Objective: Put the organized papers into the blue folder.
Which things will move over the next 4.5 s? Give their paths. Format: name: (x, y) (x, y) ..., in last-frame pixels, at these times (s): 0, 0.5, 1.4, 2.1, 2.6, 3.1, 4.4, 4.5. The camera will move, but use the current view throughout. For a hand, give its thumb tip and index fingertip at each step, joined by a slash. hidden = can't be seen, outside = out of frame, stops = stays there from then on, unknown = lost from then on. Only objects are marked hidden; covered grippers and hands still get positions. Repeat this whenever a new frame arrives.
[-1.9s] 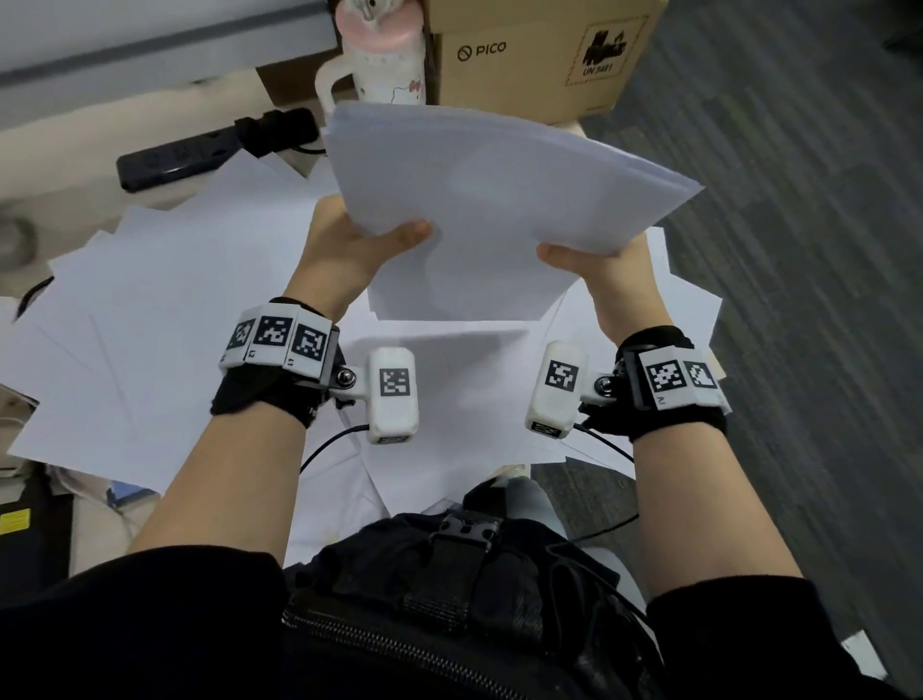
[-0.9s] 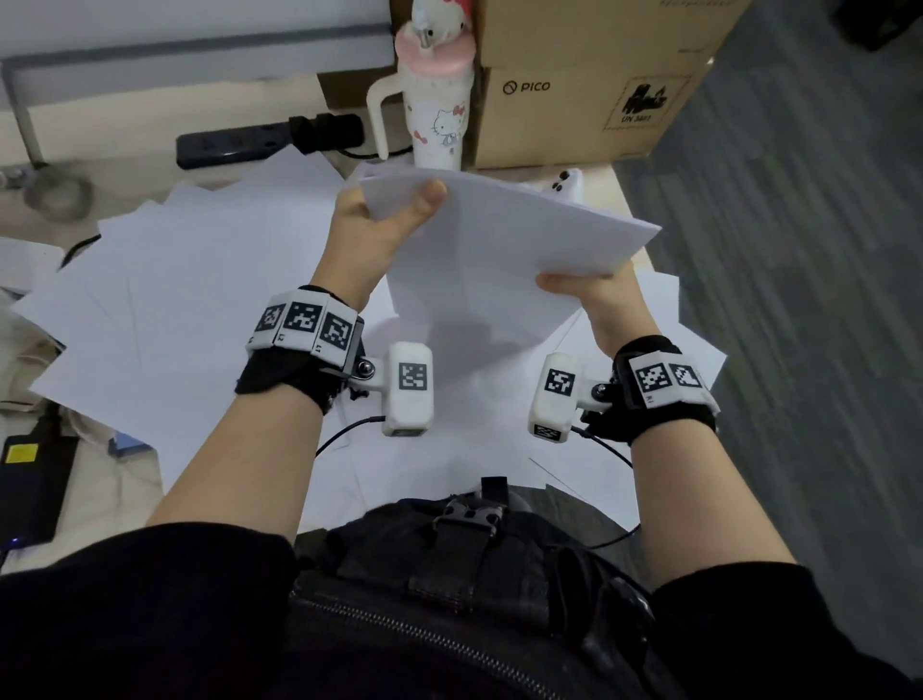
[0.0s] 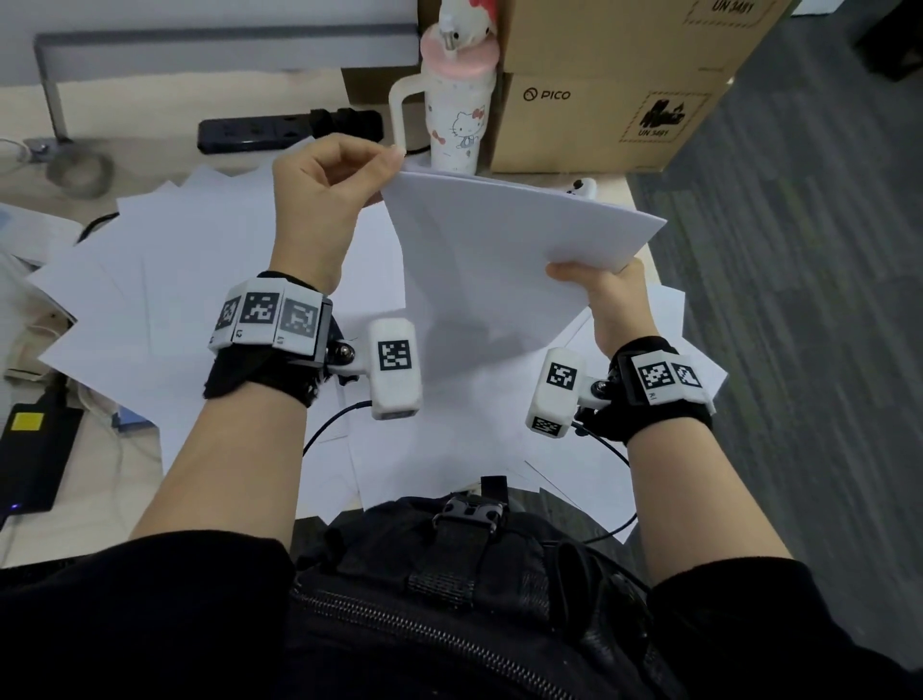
thick stack of white paper: (502, 260) (499, 263) (492, 255) (481, 254) (333, 306) (263, 339) (243, 332) (236, 324)
left hand: (396, 151)/(395, 156) (389, 133)/(404, 175) (444, 242)/(424, 209) (442, 283)/(423, 244) (280, 292)/(259, 279) (177, 353)/(175, 322) (187, 352)/(194, 347) (179, 342)/(182, 347)
right hand: (549, 276)/(559, 255) (544, 277)/(557, 260) (532, 275)/(538, 239) (522, 293)/(522, 257) (401, 302)/(399, 293) (326, 340)/(344, 341) (270, 340)/(273, 327) (268, 333)/(265, 319)

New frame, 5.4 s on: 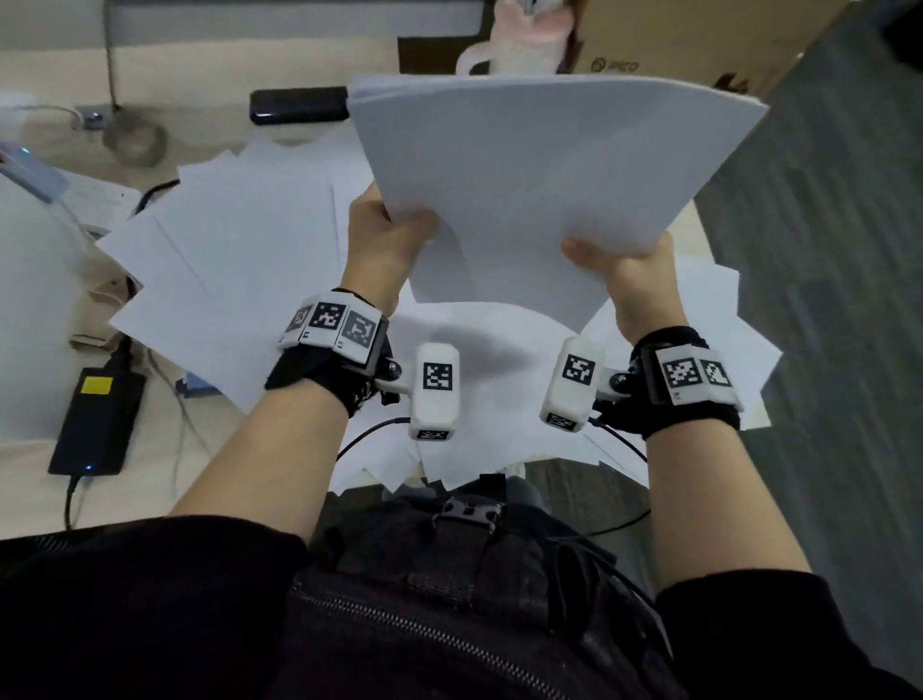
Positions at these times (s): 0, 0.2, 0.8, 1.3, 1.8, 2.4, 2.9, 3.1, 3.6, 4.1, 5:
thick stack of white paper: (526, 191) (557, 268) (565, 268) (567, 264) (626, 313) (633, 344) (641, 337) stops
loose bunch of white paper sheets: hidden hidden hidden hidden hidden hidden hidden hidden (415, 275) (408, 263) (304, 255)
left hand: (431, 236)/(428, 219) (478, 287)/(475, 262) (501, 291)/(497, 246) (501, 288)/(500, 265) (572, 301)/(565, 290) (574, 338)/(571, 334) (551, 327)/(546, 320) (516, 314)/(512, 307) (366, 320)/(328, 296) (359, 306)/(363, 306) (262, 294)/(229, 286)
right hand: (562, 249)/(579, 221) (571, 303)/(591, 266) (586, 301)/(604, 265) (584, 299)/(602, 276) (649, 327)/(659, 323) (684, 347)/(693, 338) (679, 331)/(687, 313) (625, 318)/(620, 300) (474, 310)/(504, 287) (462, 306)/(493, 283) (400, 288)/(396, 274)

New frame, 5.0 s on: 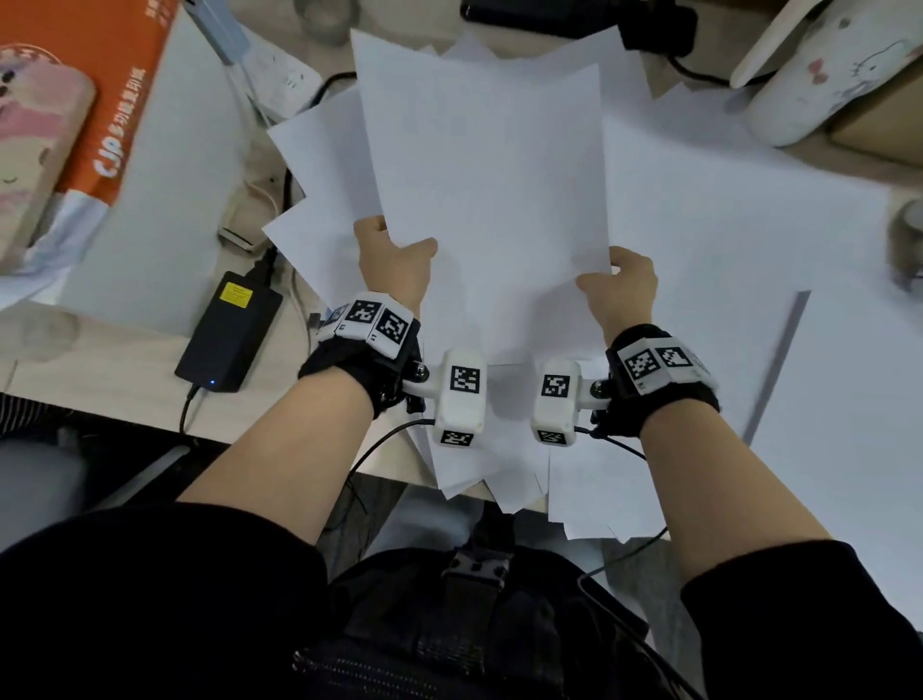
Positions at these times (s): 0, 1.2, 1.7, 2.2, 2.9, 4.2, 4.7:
loose bunch of white paper sheets: (490, 209) (482, 25) outside (501, 113) (540, 183) (545, 280) (490, 243)
left hand: (433, 246)/(400, 225) (328, 20)/outside (410, 89)/(391, 62) (438, 160)/(396, 108) (392, 293)/(358, 255) (425, 248)/(421, 238) (333, 232)/(318, 202)
right hand: (586, 281)/(582, 260) (553, 165)/(572, 132) (565, 149)/(599, 99) (548, 194)/(568, 148) (590, 237)/(596, 239) (591, 295)/(603, 294) (555, 259)/(557, 254)

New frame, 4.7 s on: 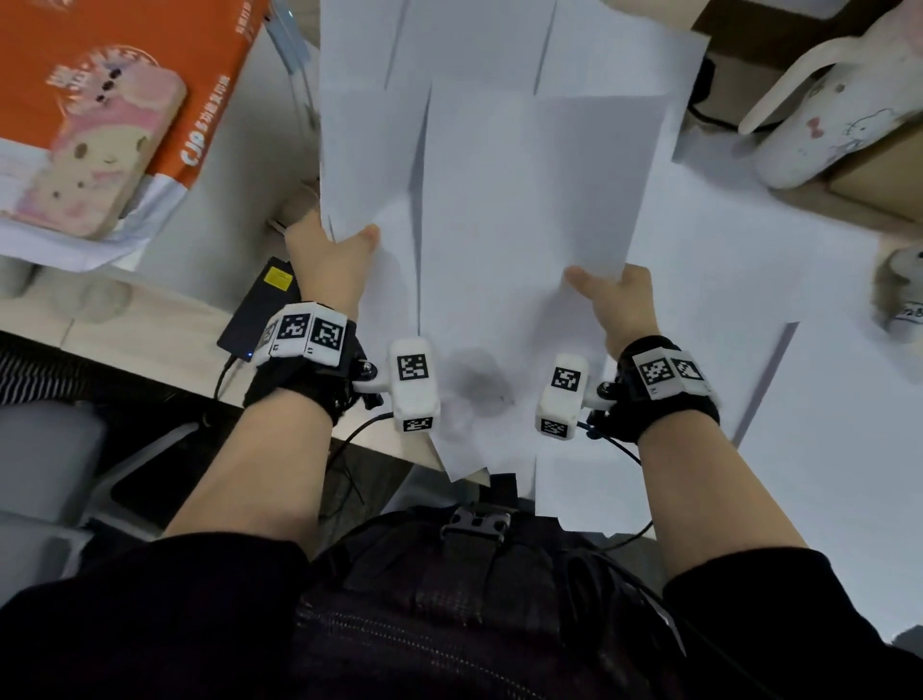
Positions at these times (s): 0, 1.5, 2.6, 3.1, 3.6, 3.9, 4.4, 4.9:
loose bunch of white paper sheets: (512, 253) (587, 161) (599, 156) (590, 204) (576, 198) (571, 199) (580, 211) (627, 263)
left hand: (377, 231)/(367, 204) (473, 178)/(473, 168) (525, 176)/(499, 127) (536, 186)/(520, 146) (498, 186)/(485, 143) (514, 217)/(501, 170) (517, 251)/(505, 200) (496, 248)/(469, 217)
right hand: (568, 272)/(571, 268) (645, 226)/(669, 203) (642, 205)/(676, 167) (638, 242)/(659, 204) (631, 235)/(650, 203) (606, 258)/(633, 210) (605, 271)/(625, 229) (667, 286)/(676, 286)

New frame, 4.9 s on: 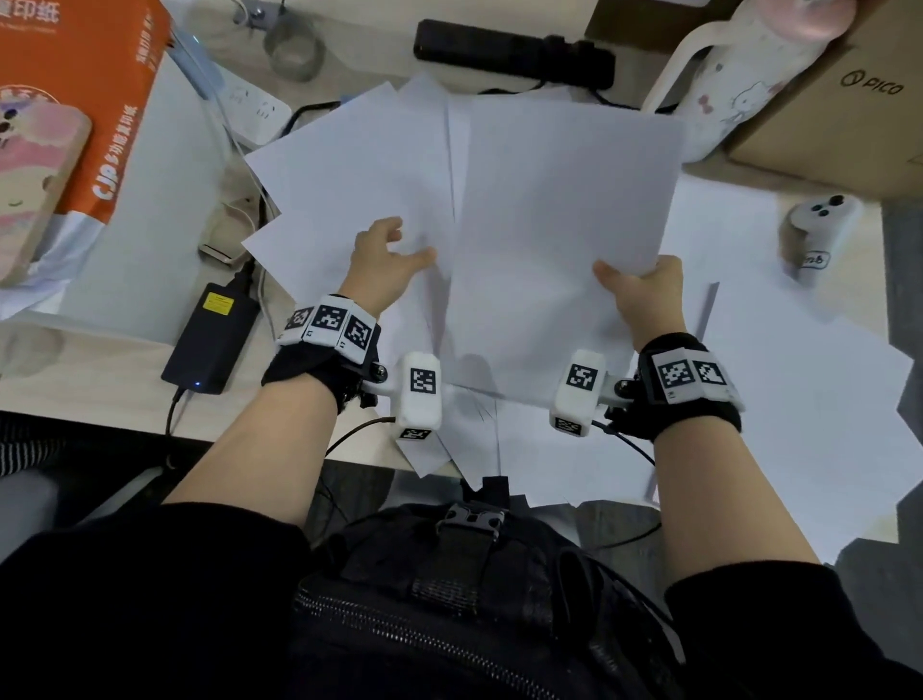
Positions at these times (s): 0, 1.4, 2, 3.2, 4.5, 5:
loose bunch of white paper sheets: (555, 245) (544, 292) (538, 289) (493, 222) (477, 209) (544, 155)
left hand: (429, 245)/(400, 219) (445, 281)/(399, 264) (444, 264)/(441, 253) (316, 171)/(315, 164) (315, 180)/(315, 160) (294, 202)/(297, 194)
right hand: (593, 261)/(603, 261) (575, 289)/(588, 287) (576, 285)/(586, 285) (555, 244)/(573, 240) (542, 200)/(547, 200) (597, 178)/(597, 175)

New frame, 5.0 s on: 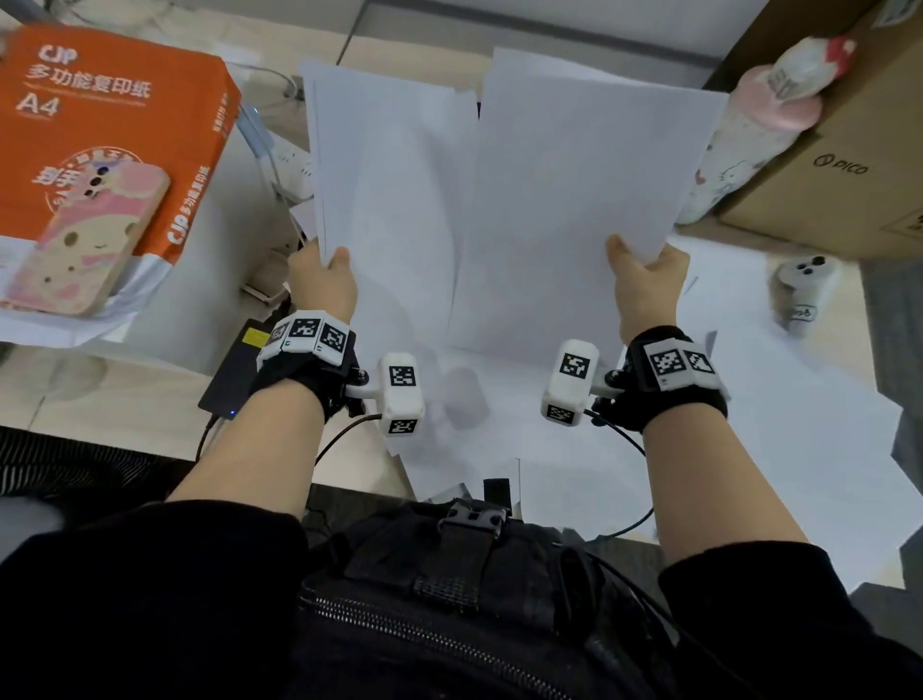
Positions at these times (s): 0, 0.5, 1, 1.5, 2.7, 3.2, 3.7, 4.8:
loose bunch of white paper sheets: (562, 217) (523, 151) (532, 81) (490, 232) (456, 216) (472, 133) (512, 62) (524, 164)
left hand: (339, 250)/(341, 242) (355, 249)/(360, 251) (369, 244)/(374, 251) (370, 238)/(371, 230) (402, 231)/(401, 218) (388, 167)/(391, 158) (370, 46)/(375, 53) (440, 208)/(434, 194)
right hand: (608, 237)/(608, 235) (591, 172)/(580, 187) (639, 40)/(635, 36) (553, 243)/(571, 215) (514, 226)/(512, 218) (523, 208)/(534, 183) (553, 171)/(577, 136) (552, 230)/(569, 195)

